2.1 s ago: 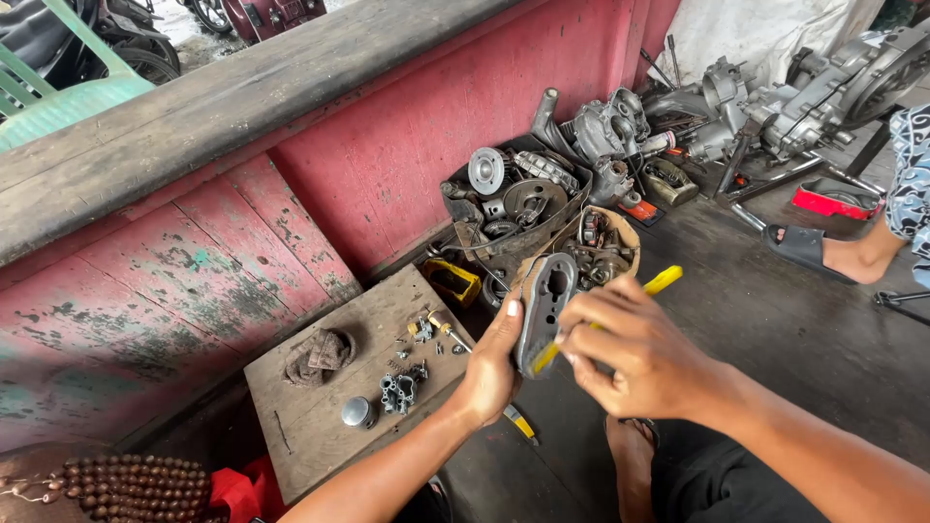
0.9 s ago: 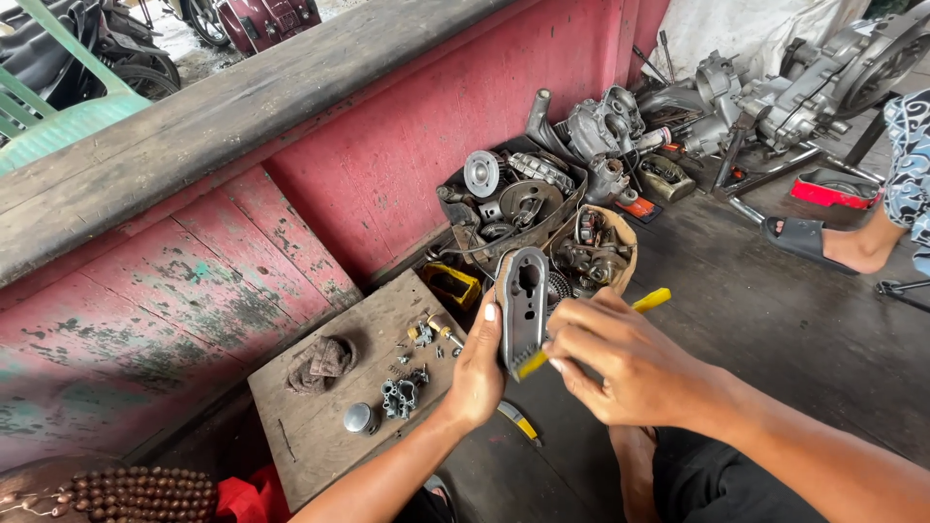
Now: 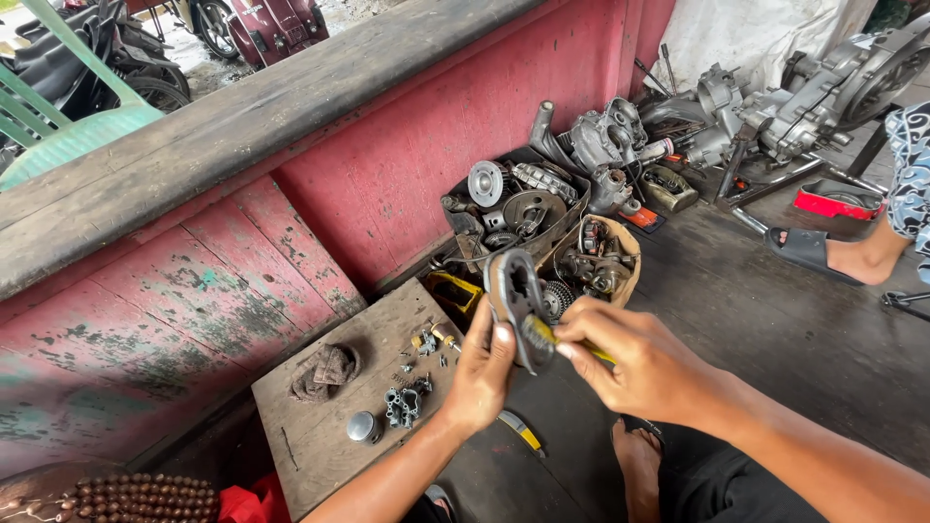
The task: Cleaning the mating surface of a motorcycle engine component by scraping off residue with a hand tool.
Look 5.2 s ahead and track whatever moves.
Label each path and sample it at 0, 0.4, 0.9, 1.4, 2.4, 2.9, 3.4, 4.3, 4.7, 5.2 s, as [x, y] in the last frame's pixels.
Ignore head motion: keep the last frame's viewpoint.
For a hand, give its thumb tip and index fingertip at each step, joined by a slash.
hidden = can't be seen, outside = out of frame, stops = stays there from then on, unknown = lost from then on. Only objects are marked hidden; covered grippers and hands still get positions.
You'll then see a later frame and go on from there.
oval grey metal air filter: [519, 309] [529, 321] [536, 324] [520, 320] [526, 331] stops
yellow toothbrush: [596, 352] [598, 359] [600, 355] [598, 357] [588, 314] [593, 299] [596, 293] [590, 305] [594, 300] [585, 317]
left hand: [508, 329]/[512, 274] [520, 344]/[529, 286] [525, 352]/[529, 285] [521, 349]/[512, 281] [535, 344]/[521, 305] [527, 341]/[507, 309] [522, 338]/[500, 311] [531, 349]/[507, 317] stops
right hand: [562, 351]/[564, 342] [568, 354]/[570, 347] [572, 354]/[579, 353] [573, 344]/[583, 362] [578, 340]/[574, 356] [586, 324]/[575, 339] [587, 313]/[586, 328] [590, 333]/[579, 345] [591, 327]/[576, 336] [582, 341]/[578, 357]

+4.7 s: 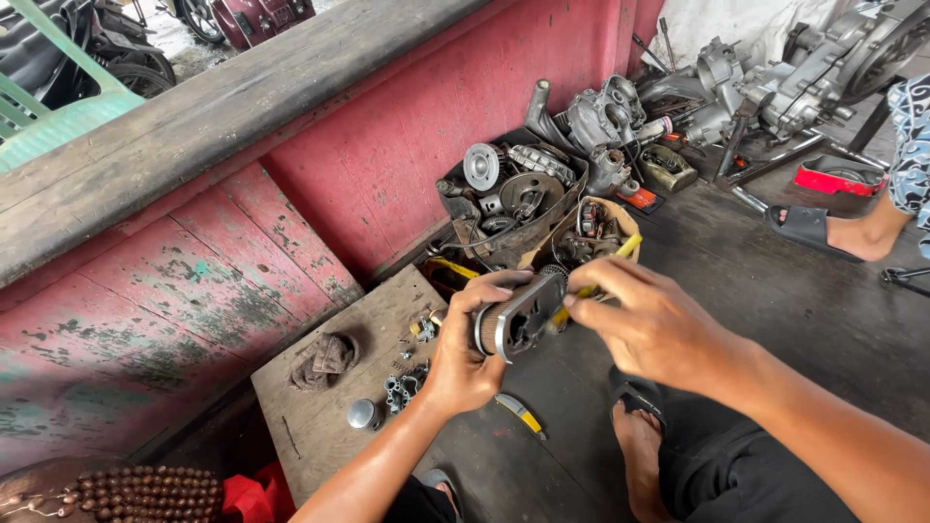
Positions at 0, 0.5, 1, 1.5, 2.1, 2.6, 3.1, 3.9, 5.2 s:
yellow toothbrush: [594, 282] [586, 299] [594, 302] [607, 290] [603, 300] [605, 297] [608, 294] [604, 299] [612, 292]
left hand: [528, 329]/[503, 300] [532, 328]/[509, 299] [542, 334]/[515, 296] [549, 346]/[506, 296] [547, 347]/[512, 296] [547, 344]/[516, 294] [537, 334]/[507, 285] [546, 344]/[514, 292] [524, 334]/[488, 282]
right hand: [591, 310]/[577, 318] [583, 324]/[579, 340] [577, 320]/[581, 336] [587, 293]/[592, 309] [582, 303]/[599, 328] [586, 302]/[606, 325] [590, 299]/[608, 321] [586, 299]/[607, 326] [594, 292]/[615, 316]

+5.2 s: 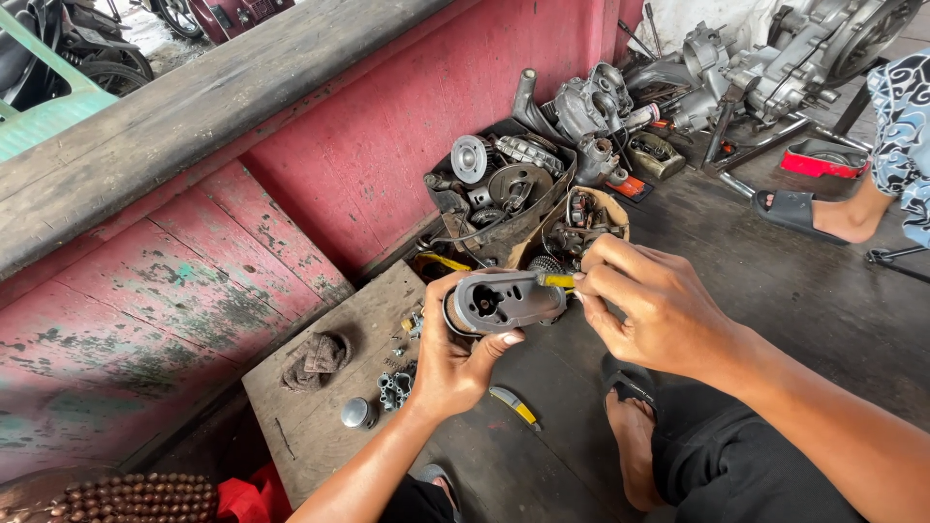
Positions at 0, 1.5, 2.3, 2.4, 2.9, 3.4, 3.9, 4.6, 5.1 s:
oval grey metal air filter: [507, 301] [502, 308] [509, 310] [511, 309] [512, 305] [519, 309] [529, 317] [548, 338] [549, 340]
yellow toothbrush: [599, 285] [638, 294] [605, 292] [604, 289] [606, 276] [583, 305] [591, 318] [605, 308] [624, 285]
left hand: [512, 330]/[474, 279] [522, 326]/[483, 290] [518, 324]/[489, 293] [519, 328]/[490, 297] [514, 321]/[494, 294] [529, 325]/[506, 294] [542, 340]/[518, 293] [549, 366]/[531, 312] [533, 356]/[521, 297]
right hand: [580, 285]/[602, 309] [591, 286]/[612, 311] [575, 310]/[588, 323] [580, 309]/[587, 323] [590, 295]/[579, 312] [566, 324]/[561, 342] [554, 322]/[563, 344] [561, 315]/[575, 333] [583, 287]/[590, 308]

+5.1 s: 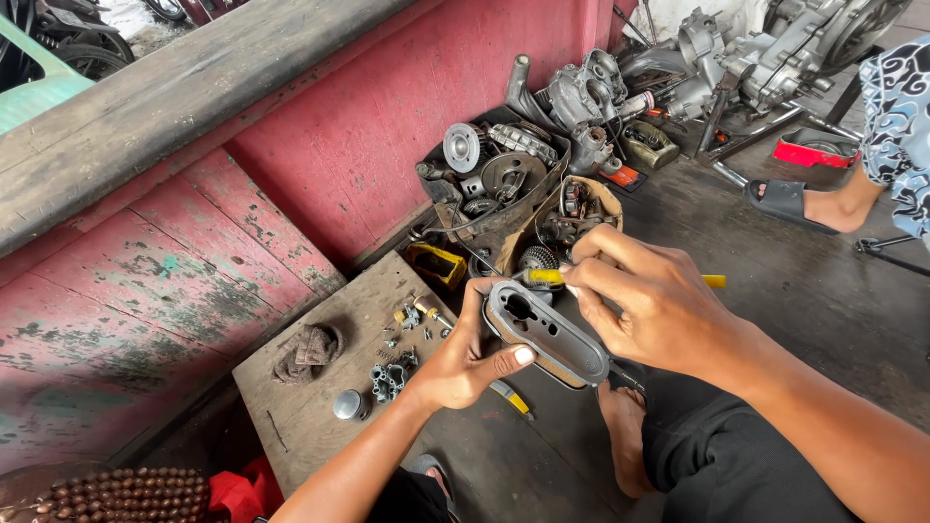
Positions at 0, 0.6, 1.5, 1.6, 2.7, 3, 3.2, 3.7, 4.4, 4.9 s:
oval grey metal air filter: [545, 334] [524, 331] [499, 310] [501, 312] [499, 319] [502, 320] [496, 318] [500, 324] [498, 310] [488, 294]
yellow toothbrush: [622, 279] [620, 288] [601, 260] [584, 273] [555, 273] [543, 292] [563, 265] [535, 300] [551, 288] [554, 355]
left hand: [529, 351]/[517, 290] [511, 325]/[509, 242] [475, 282]/[501, 247] [479, 279]/[507, 249] [497, 279]/[530, 290] [499, 277]/[530, 290] [494, 276]/[524, 291] [500, 280]/[526, 307] [487, 272]/[520, 266] [455, 274]/[478, 234]
right hand: [580, 281]/[588, 302] [577, 301]/[584, 318] [563, 292]/[570, 310] [556, 303]/[560, 326] [530, 318]/[533, 337] [521, 337]/[527, 357] [535, 308]/[543, 326] [516, 345]/[525, 362] [527, 332]/[531, 346] [526, 345]/[530, 361]

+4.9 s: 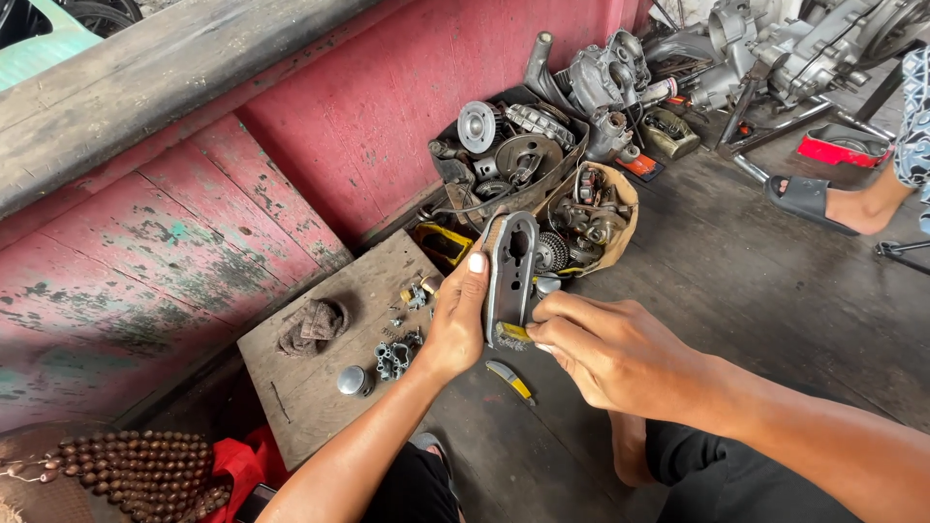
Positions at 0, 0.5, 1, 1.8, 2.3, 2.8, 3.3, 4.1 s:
oval grey metal air filter: [510, 279] [496, 273] [496, 273] [510, 282] [523, 292] [529, 307] [537, 315] [532, 314]
yellow toothbrush: [578, 346] [575, 352] [567, 355] [567, 358] [640, 244] [652, 240] [642, 254] [657, 234]
left hand: [478, 257]/[502, 217] [463, 256]/[470, 201] [456, 267]/[453, 203] [469, 276]/[472, 214] [490, 266]/[527, 223] [502, 271]/[535, 220] [516, 277]/[548, 232] [509, 275]/[542, 243]
right hand: [551, 333]/[553, 351] [545, 338]/[549, 347] [542, 340]/[539, 337] [544, 335]/[543, 326] [612, 250]/[622, 231] [607, 251]/[599, 249] [589, 276]/[578, 283] [602, 247]/[599, 255]

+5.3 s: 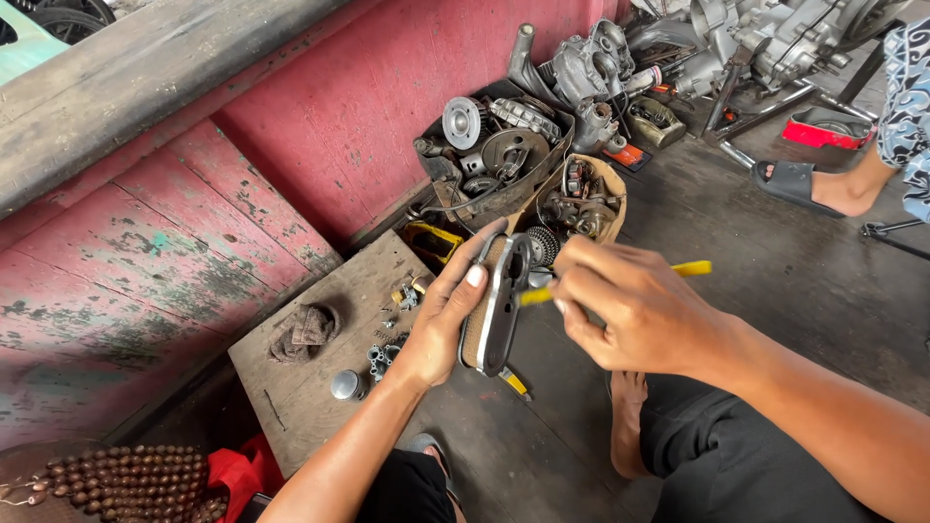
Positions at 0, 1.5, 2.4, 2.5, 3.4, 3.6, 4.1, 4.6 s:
oval grey metal air filter: [494, 304] [495, 306] [505, 299] [502, 290] [486, 280] [484, 285] [493, 296] [491, 296]
yellow toothbrush: [613, 283] [585, 245] [562, 299] [579, 280] [599, 258] [597, 259] [601, 261] [584, 300]
left hand: [487, 269]/[512, 227] [486, 266]/[517, 236] [491, 268]/[509, 234] [497, 274]/[498, 220] [474, 264]/[476, 228] [475, 264]/[482, 231] [458, 260]/[485, 241] [467, 255]/[493, 222]
right hand: [561, 292]/[576, 309] [571, 272]/[553, 297] [531, 333]/[530, 357] [547, 311]/[544, 338] [569, 256]/[557, 248] [560, 256]/[547, 251] [556, 275]/[541, 286] [536, 325]/[540, 335]

